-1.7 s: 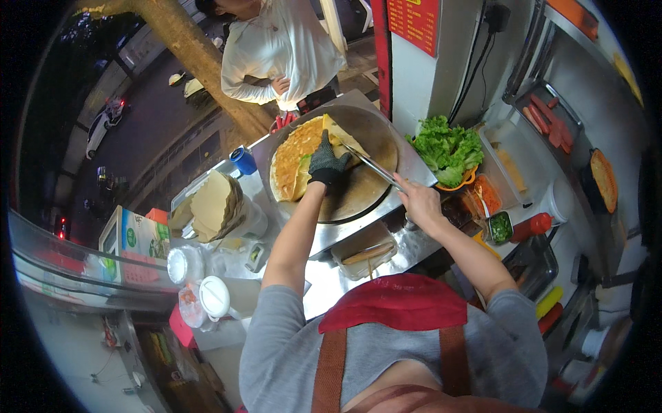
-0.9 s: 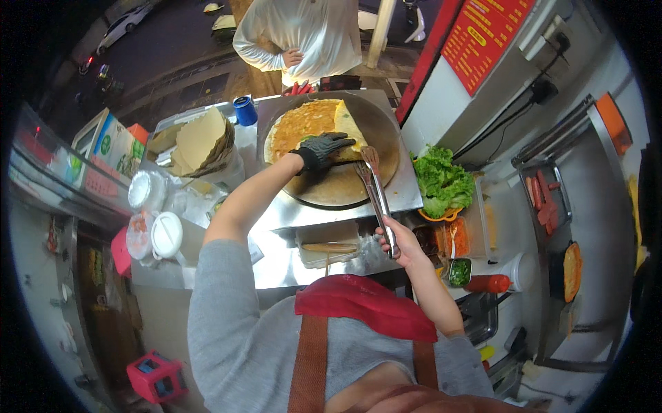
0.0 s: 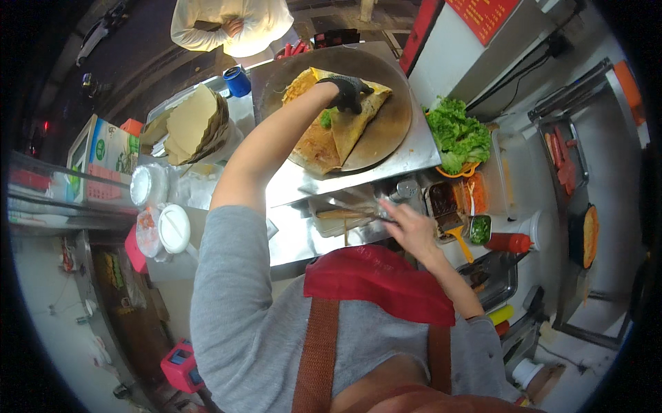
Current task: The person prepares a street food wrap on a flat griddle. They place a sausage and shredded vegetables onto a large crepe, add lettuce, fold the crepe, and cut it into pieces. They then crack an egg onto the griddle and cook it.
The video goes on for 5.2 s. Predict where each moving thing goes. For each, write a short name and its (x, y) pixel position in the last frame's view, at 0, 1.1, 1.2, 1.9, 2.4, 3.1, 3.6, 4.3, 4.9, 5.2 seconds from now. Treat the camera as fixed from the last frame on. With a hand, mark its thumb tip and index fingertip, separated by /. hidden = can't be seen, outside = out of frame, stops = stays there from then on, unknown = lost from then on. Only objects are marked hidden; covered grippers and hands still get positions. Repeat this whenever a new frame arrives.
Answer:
filled yellow crepe: (336, 119) (332, 119) (333, 116) (346, 105) (342, 106) (339, 125) (340, 137) (351, 122) (351, 109) (321, 93)
metal tongs: (362, 209) (368, 163) (368, 161) (392, 154) (411, 109) (366, 127) (361, 154) (403, 128) (453, 163) (485, 260)
left hand: (357, 113)/(371, 95) (348, 120)/(366, 94) (349, 118)/(366, 94) (350, 115)/(364, 96) (344, 115)/(360, 108) (339, 176)/(348, 148) (332, 185)/(344, 165) (334, 127)/(336, 96) (337, 121)/(337, 93) (309, 88)/(315, 71)
right hand: (389, 221)/(387, 196) (416, 181)/(401, 165) (414, 181)/(402, 164) (416, 186)/(408, 186) (432, 140)/(427, 131) (401, 140)/(392, 130) (397, 177)/(391, 159) (429, 157)/(423, 144) (456, 211)/(460, 197) (461, 278)/(471, 278)

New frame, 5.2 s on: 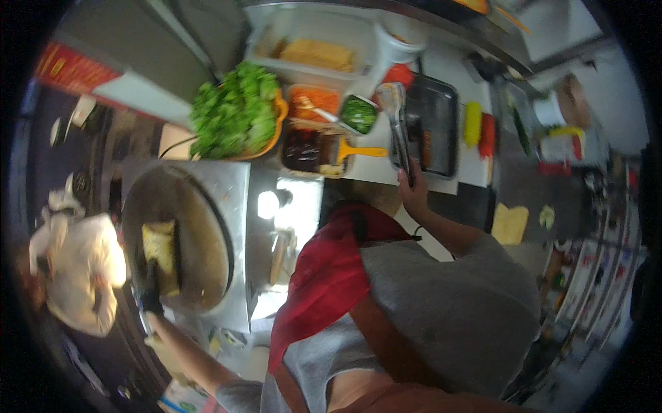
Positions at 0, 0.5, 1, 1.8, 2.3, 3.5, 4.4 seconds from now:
filled yellow crepe: (160, 253) (168, 247) (179, 257) (182, 274) (182, 274) (180, 256) (177, 258)
metal tongs: (399, 132) (437, 122) (444, 145) hidden hidden hidden hidden
metal scraper with dark handle: hidden (409, 121) (413, 125) (186, 231) (178, 248) (173, 254) (172, 248)
left hand: (154, 262)/(140, 248) (164, 256)/(153, 252) (180, 275)/(161, 277) (234, 344)/(215, 333) (238, 349)/(225, 347) (201, 252)/(176, 266) (203, 259)/(175, 272)
right hand: (401, 174)/(409, 157) (429, 136)/(444, 130) (420, 139)/(420, 138) (172, 232)/(165, 221) (168, 251)/(155, 236) (167, 262)/(157, 249) (164, 256)/(155, 242)

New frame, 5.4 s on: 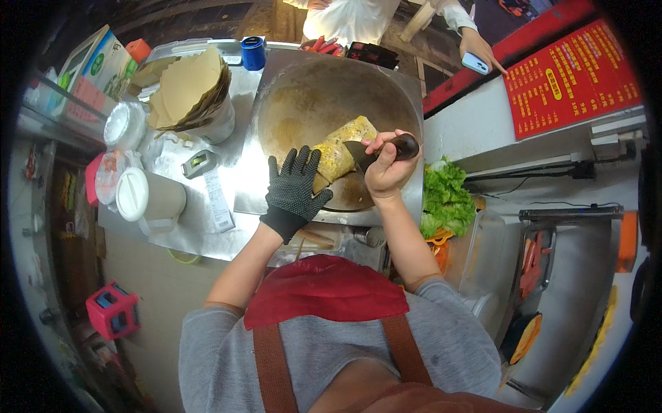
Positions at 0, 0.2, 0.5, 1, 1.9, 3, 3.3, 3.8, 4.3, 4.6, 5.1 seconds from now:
filled yellow crepe: (341, 151) (340, 151) (340, 151) (338, 154) (338, 154) (338, 154) (338, 154) (358, 173) (412, 274) (412, 274) (325, 180)
metal scraper with dark handle: (378, 152) (370, 149) (369, 149) (375, 159) (362, 138) (344, 123) (365, 144) (406, 139) (423, 132) (405, 193) (364, 182)
left hand: (327, 191)/(314, 153) (327, 191)/(315, 154) (327, 192)/(315, 154) (305, 209)/(281, 163) (295, 214)/(273, 173) (290, 230)/(268, 193) (289, 237)/(267, 198) (348, 213)/(338, 169) (303, 264)/(276, 230) (305, 250)/(277, 215) (341, 169)/(320, 131)
right hand: (388, 147)/(397, 132) (373, 145)/(386, 131) (366, 145)/(376, 134) (376, 151)/(384, 139) (367, 131)/(377, 120) (338, 123)/(349, 113) (371, 135)/(381, 125) (434, 142)/(432, 140) (451, 144)/(449, 141) (444, 201)/(434, 193) (385, 186)/(377, 178)

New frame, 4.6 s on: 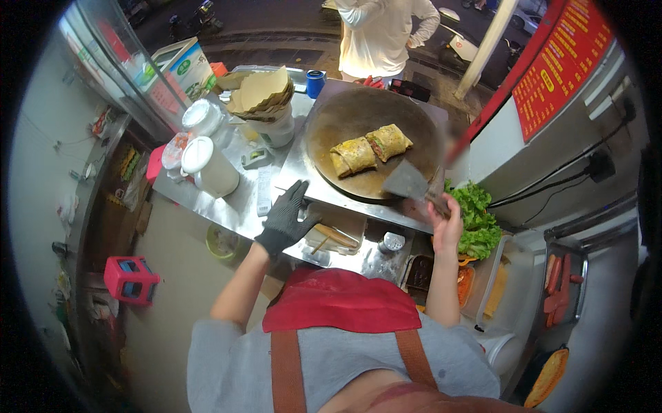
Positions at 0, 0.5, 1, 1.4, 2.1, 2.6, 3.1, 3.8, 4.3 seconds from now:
filled yellow crepe: (353, 157) (340, 142) (249, 72) (261, 96) (260, 99) (259, 99) hidden hidden hidden
metal scraper with dark handle: (419, 189) (385, 178) (292, 94) (287, 95) (284, 96) (275, 87) (293, 97) (328, 119) (414, 213)
brown paper wrapper: (263, 90) (263, 90) (263, 90) (263, 90) (264, 95) (265, 95) (260, 94) (199, 97) (196, 110)
left hand: (321, 216)/(305, 183) (367, 166)/(355, 138) (283, 99)/(286, 83) (283, 121)/(290, 108) (251, 88)/(251, 79) (257, 86)/(257, 85) (259, 98)/(267, 89) (191, 105)/(192, 105) (232, 79)/(229, 65)
right hand: (455, 198)/(447, 192) (401, 181)/(397, 178) (304, 91)/(306, 92) (299, 77)/(303, 85) (282, 98)/(282, 96) (271, 90)/(273, 86) (265, 88)/(262, 84) (357, 88)/(351, 93) (436, 231)/(433, 228)

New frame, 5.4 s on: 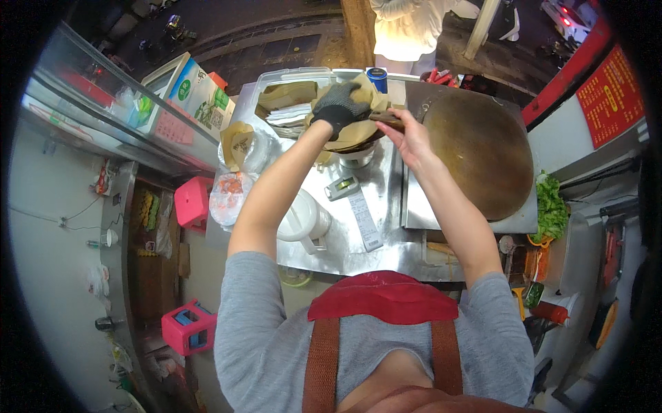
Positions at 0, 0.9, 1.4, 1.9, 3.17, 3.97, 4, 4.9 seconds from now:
cut half of crepe wrap: (357, 101) (345, 131) (343, 132) hidden hidden hidden hidden hidden
metal scraper with dark handle: (383, 118) (392, 127) (382, 112) hidden (531, 334) (542, 337) stops
left hand: (372, 109)/(360, 89) (323, 104)/(315, 91) (338, 105)/(336, 103) (346, 115)/(346, 110) (272, 126)/(264, 116) (571, 240)/(586, 240) (574, 243)/(588, 239) (487, 197)/(493, 188)
right hand: (399, 111)/(390, 114) (390, 133)/(384, 127) (373, 114)/(377, 111) (356, 100)/(358, 96) (521, 354)/(519, 349) (538, 363)/(538, 368) (545, 367)/(545, 371) unknown

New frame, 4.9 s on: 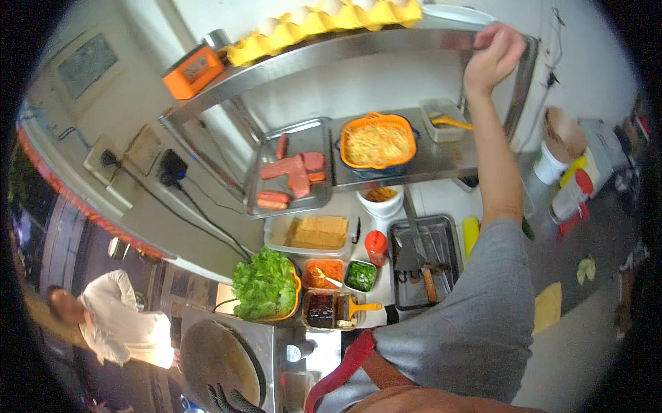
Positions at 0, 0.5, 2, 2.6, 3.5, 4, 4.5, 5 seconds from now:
clear plastic oil container: (443, 121) (449, 120) (256, 389) (227, 406) outside (260, 384) (408, 249) (452, 133)
orange-handled oil brush: (451, 122) (457, 123) (243, 389) (198, 361) (208, 355) (268, 374) (427, 245) (467, 136)
left hand: (242, 389)/(232, 386) (275, 329)/(268, 321) (265, 399)/(263, 394) outside/(234, 412) outside (264, 400)/(263, 393) (354, 321)/(347, 300) (339, 314)/(341, 299)
right hand: (500, 33)/(499, 28) (459, 129)/(466, 134) (235, 372)/(236, 370) (194, 352)/(195, 348) (209, 340)/(211, 341) (269, 360)/(267, 354) (445, 249)/(449, 234) (472, 144)/(480, 141)

